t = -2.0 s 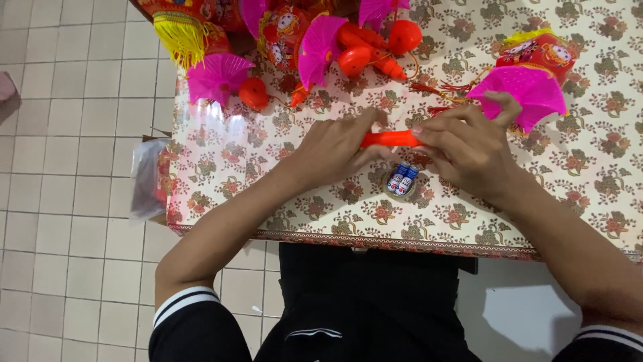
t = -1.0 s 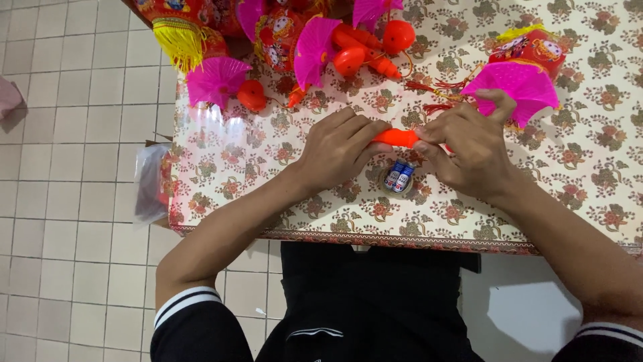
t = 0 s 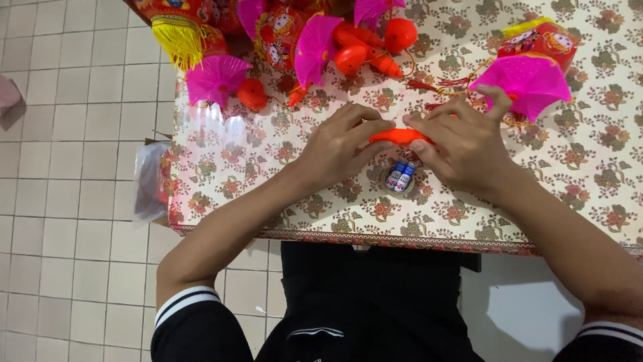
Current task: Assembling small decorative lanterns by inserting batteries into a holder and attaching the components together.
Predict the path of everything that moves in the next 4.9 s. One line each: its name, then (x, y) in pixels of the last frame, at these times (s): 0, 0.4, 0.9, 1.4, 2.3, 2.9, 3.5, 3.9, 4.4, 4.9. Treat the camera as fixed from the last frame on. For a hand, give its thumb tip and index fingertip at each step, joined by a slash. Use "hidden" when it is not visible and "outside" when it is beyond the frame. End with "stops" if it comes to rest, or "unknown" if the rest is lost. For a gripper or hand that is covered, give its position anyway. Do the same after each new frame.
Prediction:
red lantern with pink roof and orange handle: (528, 68) (529, 68) (535, 67) (527, 70) (532, 70) (533, 68) (533, 69) (538, 68) (558, 81) (569, 95)
left hand: (393, 144)/(394, 126) (393, 148)/(394, 130) (368, 124)/(385, 113) (398, 143)/(376, 122) (391, 140)/(384, 137) (387, 129)/(382, 134) (393, 144)/(391, 133) (400, 152)/(398, 137) (390, 143)/(373, 124) (364, 132)/(388, 96)
right hand: (413, 141)/(414, 124) (408, 145)/(419, 133) (415, 139)/(419, 119) (396, 151)/(403, 131) (402, 148)/(404, 138) (402, 145)/(411, 136) (402, 150)/(413, 153) (415, 131)/(421, 129) (410, 134)/(415, 116) (425, 122)/(429, 109)

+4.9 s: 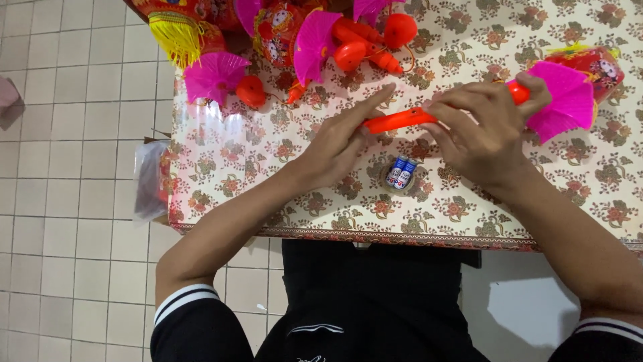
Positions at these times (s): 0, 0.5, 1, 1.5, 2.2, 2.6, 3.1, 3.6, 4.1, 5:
red lantern with pink roof and orange handle: (571, 88) (570, 88) (534, 93) (539, 90) (508, 97) (493, 98) (478, 100) (475, 102) (469, 99) (468, 103)
left hand: (363, 129)/(388, 91) (379, 137)/(393, 117) (381, 126)/(392, 104) (365, 119)/(364, 115) (388, 132)/(393, 105) (404, 149)/(403, 110) (398, 146)/(392, 131) (398, 140)/(390, 124) (390, 133)/(369, 148) (399, 158)/(401, 127)
right hand: (425, 118)/(429, 105) (418, 113)/(420, 116) (407, 135)/(409, 126) (429, 106)/(441, 81) (409, 127)/(422, 122) (399, 146)/(410, 120) (403, 154)/(406, 133) (393, 158)/(406, 114) (398, 139)/(399, 131) (388, 151)/(419, 122)

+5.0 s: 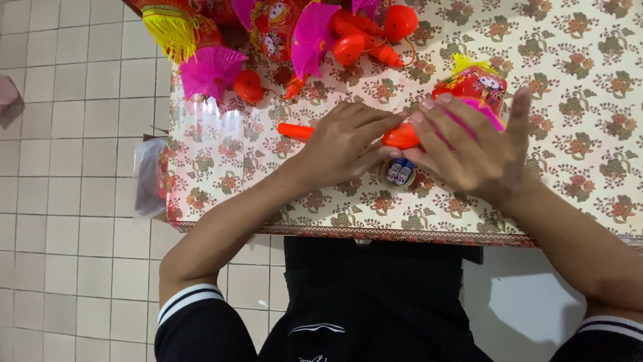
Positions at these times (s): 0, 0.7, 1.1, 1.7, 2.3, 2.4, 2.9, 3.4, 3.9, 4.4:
red lantern with pink roof and orange handle: (470, 98) (437, 104) (428, 105) (412, 121) (404, 105) (403, 102) (396, 94) (403, 100) (404, 107) (401, 102)
left hand: (399, 154)/(401, 122) (373, 119)/(379, 101) (389, 127)/(385, 111) (381, 129)/(377, 123) (374, 116)/(369, 123) (373, 115)/(368, 123) (368, 105)/(350, 125) (374, 114)/(366, 122) (379, 124)/(371, 124) (369, 112)/(370, 111)
right hand: (388, 147)/(419, 117) (415, 159)/(427, 74) (409, 152)/(431, 68) (415, 152)/(419, 91) (418, 124)/(437, 117) (415, 125)/(422, 108) (419, 127)/(416, 114) (415, 136)/(414, 133) (426, 121)/(429, 112) (445, 112)/(435, 131)

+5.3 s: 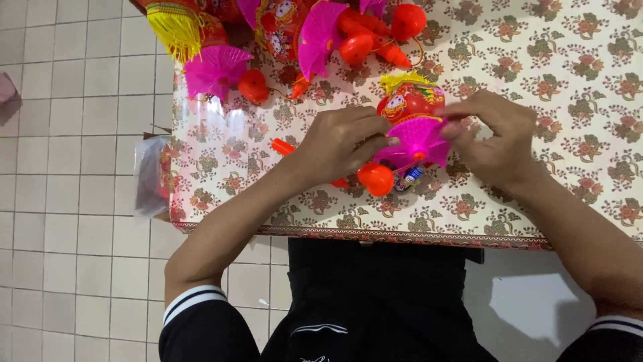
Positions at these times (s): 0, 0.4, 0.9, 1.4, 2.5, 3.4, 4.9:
red lantern with pink roof and orange handle: (414, 125) (418, 121) (402, 103) (393, 98) (380, 89) (412, 93) (446, 70)
left hand: (393, 138)/(385, 140) (398, 141)/(381, 141) (369, 101)/(367, 119) (359, 86)/(357, 112) (349, 72)/(353, 94) (320, 70)/(324, 46) (379, 110)/(381, 109)
right hand: (451, 129)/(439, 113) (441, 121)/(444, 109) (448, 120)/(434, 112) (422, 137)/(432, 126) (423, 126)/(424, 112) (422, 133)/(435, 84) (446, 113)/(464, 62)

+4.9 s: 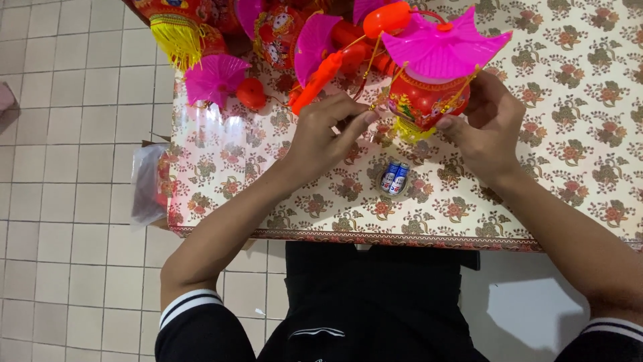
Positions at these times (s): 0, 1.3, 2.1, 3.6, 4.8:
red lantern with pink roof and orange handle: (434, 78) (451, 84) (432, 95) (428, 122) (417, 14)
left hand: (372, 115)/(374, 115) (382, 127)/(384, 127) (388, 141)/(381, 135) (377, 139)/(364, 145) (365, 59)/(376, 53)
right hand: (434, 118)/(451, 71) (469, 129)/(462, 92) (428, 137)/(444, 87) (467, 143)/(438, 131) (434, 40)/(462, 25)

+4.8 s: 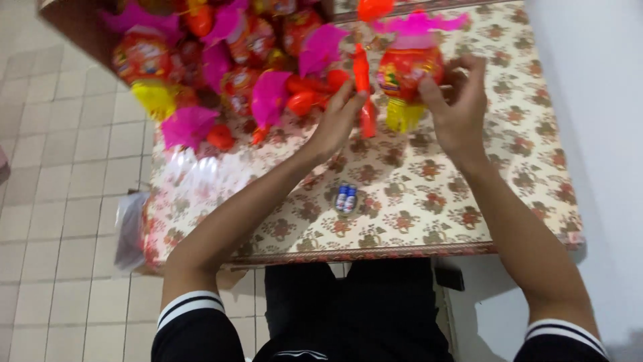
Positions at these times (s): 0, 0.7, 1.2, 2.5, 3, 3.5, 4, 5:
red lantern with pink roof and orange handle: (411, 60) (391, 16) (593, 40) stops
red lantern with pink roof and orange handle: (312, 40) (312, 40) (312, 40) (381, 29) (389, 57) (402, 82) (395, 58) (408, 54)
left hand: (364, 92)/(373, 88) (372, 49)/(360, 67) (380, 91)/(360, 81) (327, 78)/(301, 62) (316, 90)/(299, 67) (353, 133)/(365, 111) (380, 138)/(389, 124) (389, 153)/(386, 127)
right hand: (423, 80)/(446, 69) (393, 32)/(417, 11) (397, 54)/(402, 42) (391, 105)/(406, 105) (407, 133)/(402, 107) (412, 151)/(411, 145) (411, 125)/(402, 115) (399, 151)/(408, 136)

